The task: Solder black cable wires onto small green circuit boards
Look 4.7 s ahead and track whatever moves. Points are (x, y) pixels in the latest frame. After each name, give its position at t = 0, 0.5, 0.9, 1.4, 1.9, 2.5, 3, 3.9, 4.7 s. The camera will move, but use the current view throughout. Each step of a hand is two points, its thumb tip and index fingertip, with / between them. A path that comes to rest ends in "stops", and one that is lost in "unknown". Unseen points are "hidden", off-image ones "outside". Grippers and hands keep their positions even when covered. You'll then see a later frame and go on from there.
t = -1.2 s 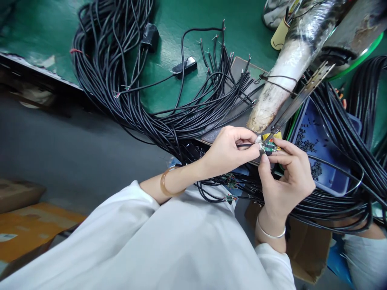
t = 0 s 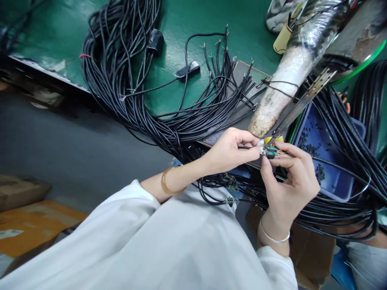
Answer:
small green circuit board with attached cable: (271, 152) (266, 154) (261, 169) (267, 155) (267, 155) (270, 165) (283, 177) (274, 164) (265, 162)
black cable with flat rectangular housing: (187, 71) (187, 71) (187, 71) (187, 71) (187, 71) (187, 71) (181, 68) (192, 140) (188, 137)
thin silver solder wire: (368, 184) (360, 185) (357, 190) (354, 195) (357, 192) hidden hidden (365, 205) (359, 196)
left hand: (263, 152)/(258, 157) (262, 156)/(253, 162) (254, 172)/(253, 173) (259, 155)/(258, 161) (258, 152)/(261, 156) (254, 160)/(251, 159) (124, 81)/(126, 80) (255, 163)/(256, 165) (253, 161)/(252, 167)
right hand: (265, 160)/(269, 163) (264, 164)/(268, 167) (263, 168)/(272, 167) (260, 165)/(264, 167) (262, 162)/(265, 165) (267, 171)/(272, 174) (270, 182)/(276, 184) (270, 172)/(274, 178) (266, 170)/(266, 176)

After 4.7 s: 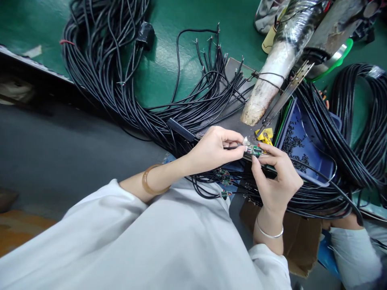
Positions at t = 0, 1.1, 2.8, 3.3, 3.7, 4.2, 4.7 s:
small green circuit board with attached cable: (256, 151) (260, 141) (255, 150) (255, 151) (260, 144) (258, 144) (260, 142)
black cable with flat rectangular housing: (181, 130) (185, 134) (185, 135) stops
thin silver solder wire: (335, 172) (341, 163) (340, 172) (337, 167) (335, 162) (332, 163) (337, 159)
left hand: (245, 150)/(244, 156) (253, 139)/(237, 143) (248, 149)/(241, 155) (249, 149)/(241, 154) (253, 143)/(245, 150) (253, 143)/(247, 148) (253, 141)/(251, 146)
right hand: (257, 158)/(257, 164) (258, 147)/(260, 153) (264, 161)/(266, 156) (252, 160)/(256, 161) (258, 152)/(262, 156) (257, 151)/(260, 155) (257, 149)/(260, 153)

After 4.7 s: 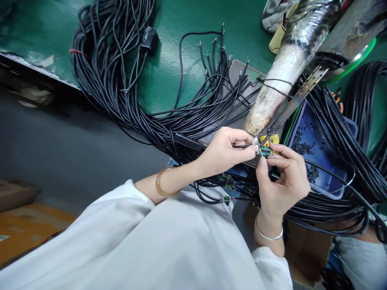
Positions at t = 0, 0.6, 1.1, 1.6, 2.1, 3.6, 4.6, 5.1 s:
small green circuit board with attached cable: (265, 151) (264, 155) (264, 152) (263, 152) (265, 151) (264, 153) (264, 172) (262, 192)
black cable with flat rectangular housing: (188, 143) (187, 143) (187, 143) (188, 145) (188, 145) (187, 144) (187, 140) (177, 142)
thin silver solder wire: (353, 177) (353, 180) (351, 178) (347, 177) (352, 176) (352, 178) (355, 196) (333, 196)
left hand: (257, 150)/(254, 155) (255, 154)/(245, 160) (256, 152)/(247, 160) (253, 151)/(248, 160) (257, 150)/(249, 159) (257, 154)/(252, 162) (252, 171)/(251, 174) (241, 196)/(234, 199)
right hand: (261, 158)/(264, 163) (262, 162)/(266, 167) (260, 160)/(265, 165) (259, 159)/(264, 164) (260, 158)/(265, 163) (261, 157)/(265, 164) (272, 172)/(277, 174) (265, 200)/(270, 207)

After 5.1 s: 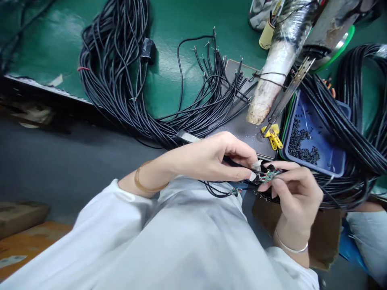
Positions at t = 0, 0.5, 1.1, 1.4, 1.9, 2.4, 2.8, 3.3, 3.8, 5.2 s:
small green circuit board with attached cable: (270, 175) (263, 168) (262, 161) (261, 164) (259, 167) (261, 159) (263, 156) (264, 158) stops
black cable with flat rectangular housing: (190, 139) (196, 153) hidden hidden hidden hidden hidden hidden hidden hidden
thin silver solder wire: (333, 169) (338, 167) (343, 165) (356, 153) (369, 140) (362, 141) (351, 140) (335, 166) (325, 166) (333, 166)
left hand: (253, 179)/(247, 183) (252, 172)/(247, 171) (258, 167)/(250, 166) (260, 163)/(248, 162) (260, 166)/(250, 164) (255, 156)/(244, 159) (257, 151)/(254, 147) (256, 154)/(253, 154) (257, 155)/(251, 159) (256, 157)/(252, 158)

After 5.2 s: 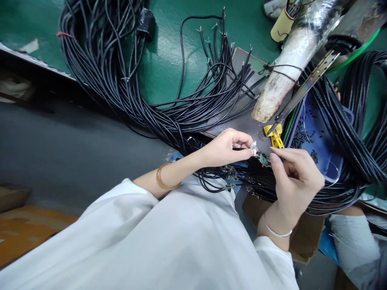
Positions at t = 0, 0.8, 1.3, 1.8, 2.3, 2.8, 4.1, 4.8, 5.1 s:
small green circuit board with attached cable: (263, 160) (263, 163) (267, 156) (266, 150) (269, 145) (271, 141) (273, 141) (274, 139) (270, 141)
thin silver solder wire: (337, 173) (357, 180) (330, 173) (337, 177) (332, 172) (334, 170) stops
left hand: (257, 157)/(252, 157) (259, 162)/(249, 163) (262, 154)/(257, 153) (261, 150)/(257, 152) (260, 144)/(256, 148) (259, 138)/(258, 144) (261, 138)/(259, 143) (261, 137)/(258, 144) (261, 139)/(256, 146)
right hand: (271, 155)/(270, 150) (271, 165)/(269, 152) (313, 194)/(345, 186) (268, 158)/(269, 161) (269, 153)/(273, 156) (269, 151)/(272, 155) (270, 149)/(273, 151) (271, 146)/(273, 151) (270, 149)/(274, 155)

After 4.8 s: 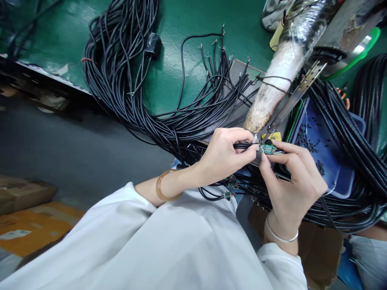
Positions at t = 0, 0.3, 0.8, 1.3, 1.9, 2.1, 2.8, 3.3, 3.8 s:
small green circuit board with attached cable: (268, 149) (264, 151) (264, 154) (265, 152) (268, 149) (264, 150) (262, 162) (259, 159) (261, 152)
thin silver solder wire: (336, 184) (334, 185) (336, 186) (332, 186) (331, 186) (332, 186) (331, 192) (319, 188) (315, 190)
left hand: (255, 146)/(252, 154) (255, 148)/(251, 155) (256, 155)/(253, 158) (254, 150)/(251, 158) (256, 148)/(254, 155) (254, 151)/(249, 157) (252, 162)/(249, 165) (250, 161)/(255, 155) (251, 152)/(252, 156)
right hand: (265, 155)/(267, 162) (265, 159)/(268, 165) (267, 159)/(269, 165) (263, 157)/(266, 163) (266, 155)/(269, 162) (265, 157)/(268, 165) (265, 165)/(266, 167) (265, 159)/(270, 162) (262, 157)/(266, 159)

